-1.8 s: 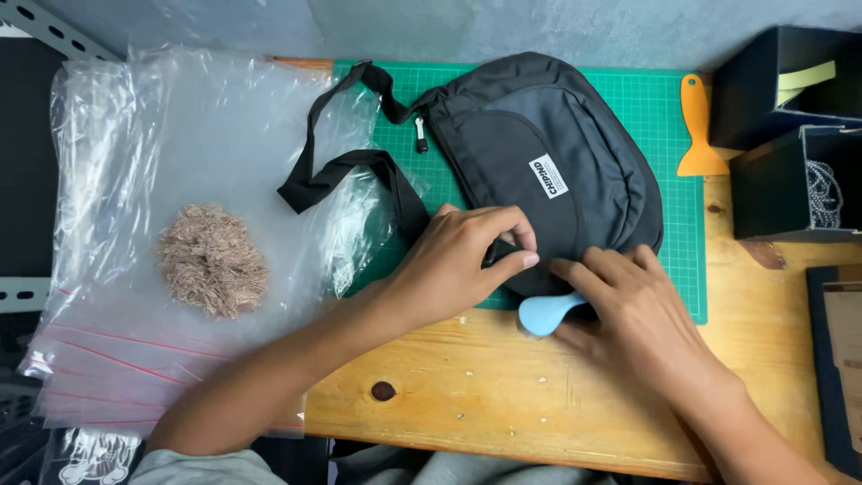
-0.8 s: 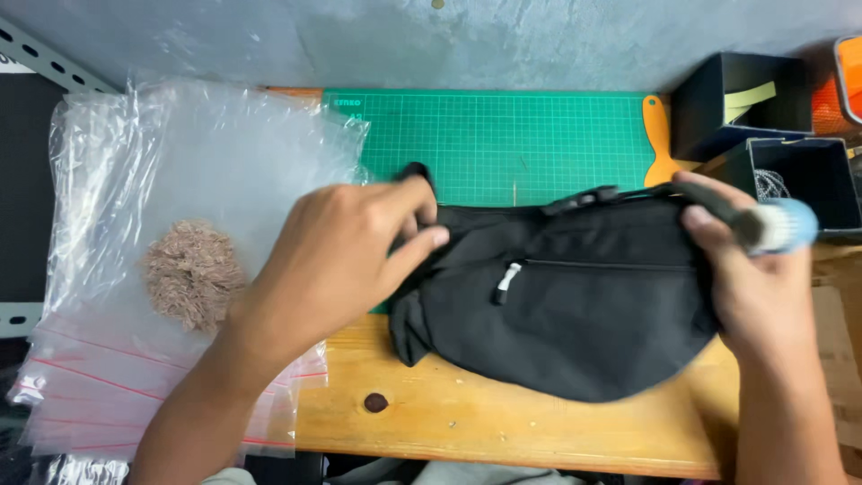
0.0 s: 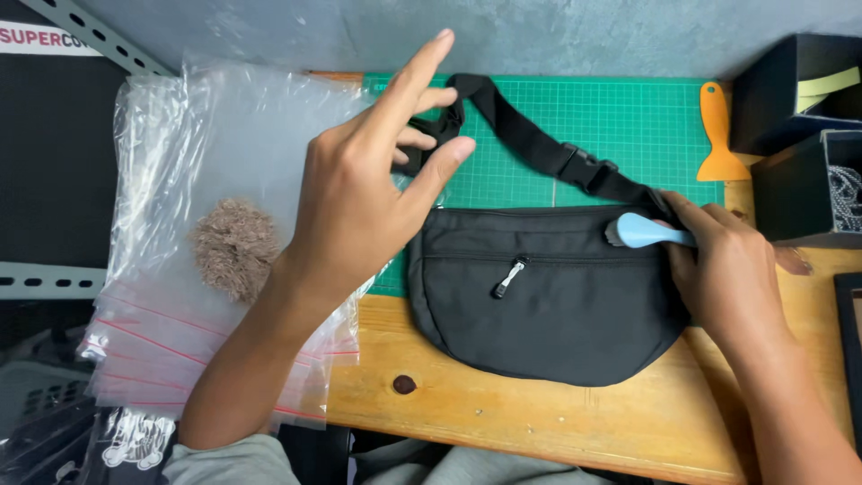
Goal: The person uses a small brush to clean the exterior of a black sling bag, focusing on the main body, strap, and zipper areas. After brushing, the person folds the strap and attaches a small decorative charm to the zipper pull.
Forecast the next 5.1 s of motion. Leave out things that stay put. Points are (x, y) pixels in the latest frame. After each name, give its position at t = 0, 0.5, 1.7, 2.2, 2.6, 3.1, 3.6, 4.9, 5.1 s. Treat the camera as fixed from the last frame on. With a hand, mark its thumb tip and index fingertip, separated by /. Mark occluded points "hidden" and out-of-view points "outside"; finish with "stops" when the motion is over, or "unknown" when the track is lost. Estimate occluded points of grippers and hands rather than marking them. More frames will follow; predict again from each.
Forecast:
black sling bag: (550, 292) (546, 292) (541, 271) (545, 264) (544, 264) (538, 259) (543, 262) stops
small light blue brush: (645, 232) (640, 230) (447, 171) (450, 177) (461, 168) (465, 199) (467, 174) (463, 204) (446, 219)
left hand: (461, 144)/(438, 46) outside/(371, 19) (408, 172)/(381, 211) (408, 178)/(407, 174) (414, 188)/(405, 167) (428, 209)/(416, 169) (429, 207)/(419, 175) (422, 209)/(416, 189) (423, 207)/(417, 188)
right hand: (674, 239)/(662, 191) (663, 245)/(674, 186) (465, 163)/(470, 171) (468, 169)/(470, 176) (475, 157)/(481, 165) (460, 177)/(475, 182) (461, 158)/(486, 165) (454, 204)/(483, 200) (440, 221)/(464, 209)

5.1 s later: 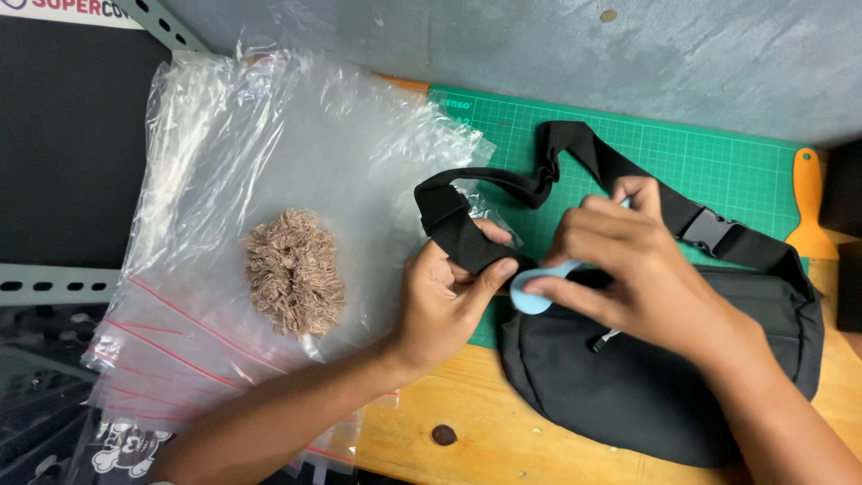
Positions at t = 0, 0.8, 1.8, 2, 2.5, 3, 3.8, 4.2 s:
small light blue brush: (539, 287) (534, 293) (555, 236) (543, 262) (557, 258) (544, 276) (557, 271) (557, 279)
left hand: (509, 265)/(502, 240) (509, 264)/(503, 238) (528, 284)/(509, 282) (524, 292)/(508, 303) (488, 327)/(480, 336) (492, 331)/(515, 320) (490, 337)/(514, 321) (488, 330)/(511, 306)
right hand: (533, 289)/(561, 278) (533, 288)/(557, 275) (561, 206)/(565, 222) (545, 231)/(562, 239) (556, 236)/(583, 253) (548, 256)/(575, 274) (555, 255)/(588, 269) (553, 268)/(584, 277)

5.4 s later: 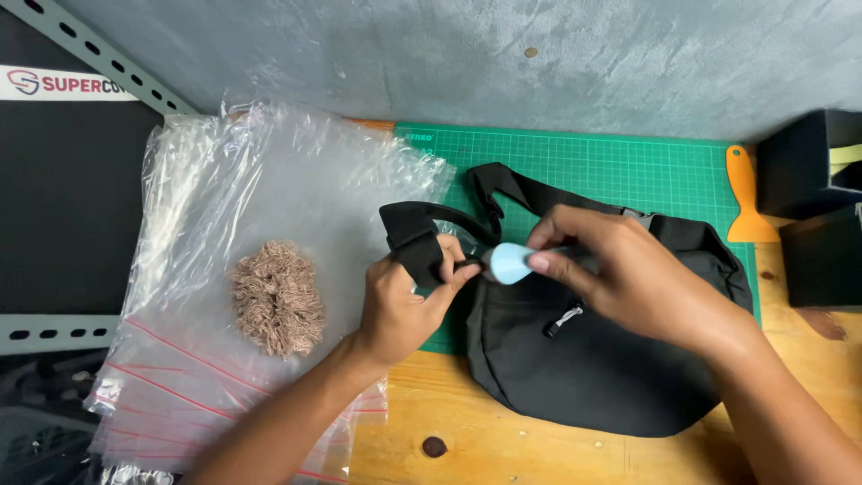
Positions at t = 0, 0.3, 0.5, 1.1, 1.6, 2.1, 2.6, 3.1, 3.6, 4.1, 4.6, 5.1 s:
black sling bag: (609, 337) (604, 335) (605, 334) (599, 331) (596, 332) (582, 338) (585, 324) (594, 322) (595, 332) (586, 325) stops
small light blue brush: (515, 263) (521, 280) (534, 280) (553, 269) (511, 280) (516, 277) (657, 281) (724, 286) (516, 306) (464, 296) (478, 285) (472, 281)
left hand: (472, 269)/(443, 276) (463, 252)/(448, 243) (454, 248)/(407, 268) (467, 289)/(477, 251) (453, 282)/(467, 255) (466, 289)/(478, 262) (447, 285)/(499, 268) (455, 286)/(495, 264) (463, 274)/(487, 258) (450, 273)/(478, 256) (449, 302)/(477, 255) (446, 300)/(459, 249)
right hand: (531, 262)/(534, 261) (539, 276)/(542, 276) (552, 275)/(552, 274) (574, 268)/(573, 265) (531, 278)/(532, 276) (542, 294)/(547, 281) (664, 300)/(679, 310) (738, 297)/(749, 312) (536, 298)/(544, 303) (482, 294)/(493, 294) (497, 282)/(506, 279) (476, 306)/(480, 268)

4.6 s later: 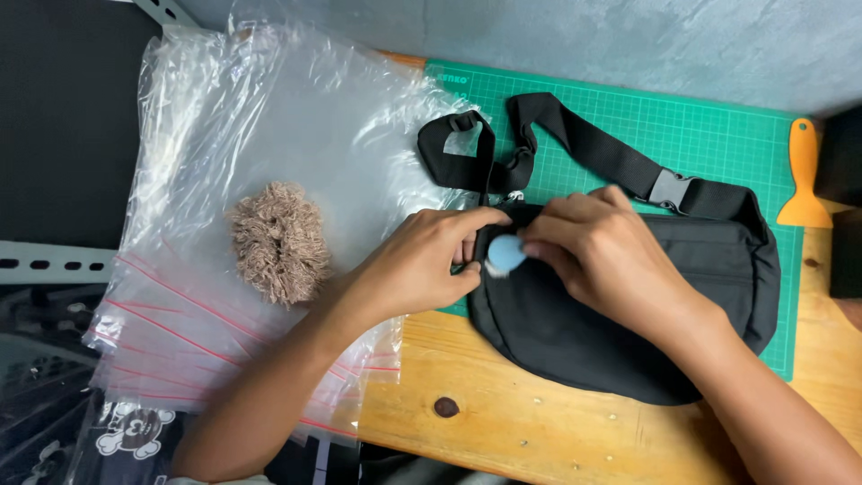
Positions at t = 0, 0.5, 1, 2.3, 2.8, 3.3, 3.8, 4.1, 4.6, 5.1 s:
small light blue brush: (508, 253) (497, 247) (495, 248) (495, 288) (517, 261) (498, 255) (493, 287) (492, 292) (497, 317) (501, 314)
left hand: (474, 268)/(508, 220) (470, 266)/(489, 212) (467, 267)/(490, 214) (462, 268)/(489, 214) (461, 265)/(490, 213) (453, 258)/(470, 235) (456, 259)/(472, 235) (456, 262)/(472, 238) (467, 267)/(486, 248) (466, 264)/(485, 248)
right hand: (529, 251)/(539, 249) (499, 274)/(507, 235) (501, 273)/(510, 236) (511, 283)/(508, 277) (535, 255)/(539, 251) (511, 271)/(517, 266) (498, 307)/(492, 260) (505, 310)/(492, 271) (530, 321)/(498, 267) (530, 319)/(503, 274)

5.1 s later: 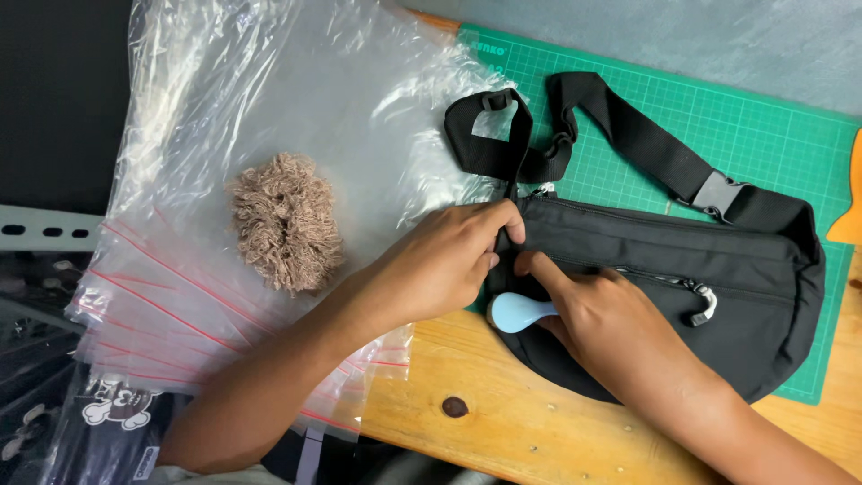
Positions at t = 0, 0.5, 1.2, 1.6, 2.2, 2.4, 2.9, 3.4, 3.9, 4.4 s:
small light blue brush: (519, 311) (519, 312) (518, 314) (518, 314) (529, 316) (546, 234) (537, 307) (530, 326) (510, 258) (514, 351)
left hand: (488, 257)/(512, 241) (488, 257)/(512, 242) (487, 256)/(512, 242) (483, 260)/(510, 242) (488, 258)/(511, 236) (483, 253)/(509, 218) (482, 249)/(499, 223) (488, 256)/(496, 224) (496, 204)/(524, 173) (484, 203)/(539, 176)
right hand: (550, 318)/(526, 268) (552, 321)/(520, 264) (550, 320)/(524, 277) (556, 317)/(515, 264) (540, 327)/(514, 278) (562, 247)/(552, 233) (553, 298)/(554, 303) (548, 313)/(548, 321) (542, 270)/(539, 271) (527, 331)/(516, 329)

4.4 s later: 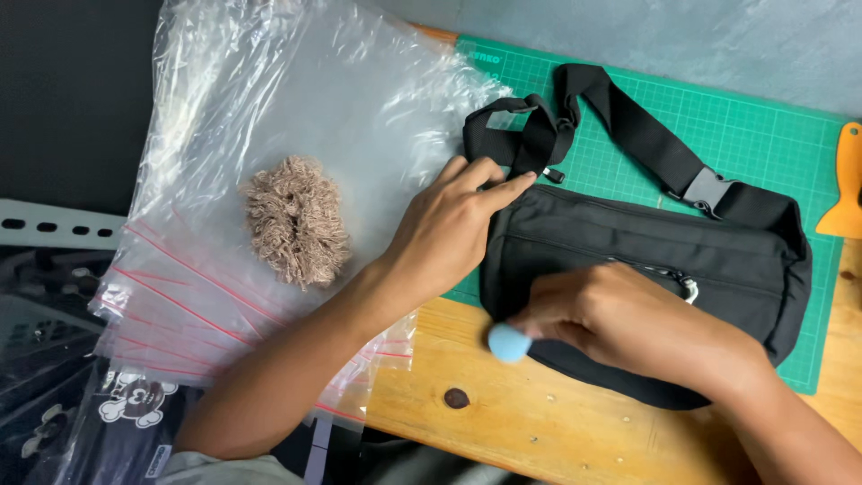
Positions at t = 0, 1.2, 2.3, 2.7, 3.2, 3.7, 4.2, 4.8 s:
black sling bag: (644, 294) (668, 306) (684, 291) (673, 294) (663, 283) stops
small light blue brush: (510, 341) (519, 249) (557, 291) (574, 258) (539, 313) (541, 310) (543, 316) (543, 250)
left hand: (481, 201)/(532, 174) (489, 223)/(534, 213) (541, 267)/(546, 261) (527, 258)/(538, 246) (518, 282)/(541, 238) (515, 283)/(542, 238) (475, 243)/(548, 212) (521, 277)/(552, 205)
right hand: (523, 321)/(512, 320) (549, 270)/(553, 279) (586, 308)/(579, 292) (573, 287)/(583, 252) (550, 304)/(543, 279) (554, 307)/(538, 278) (568, 299)/(543, 286) (548, 274)/(554, 225)

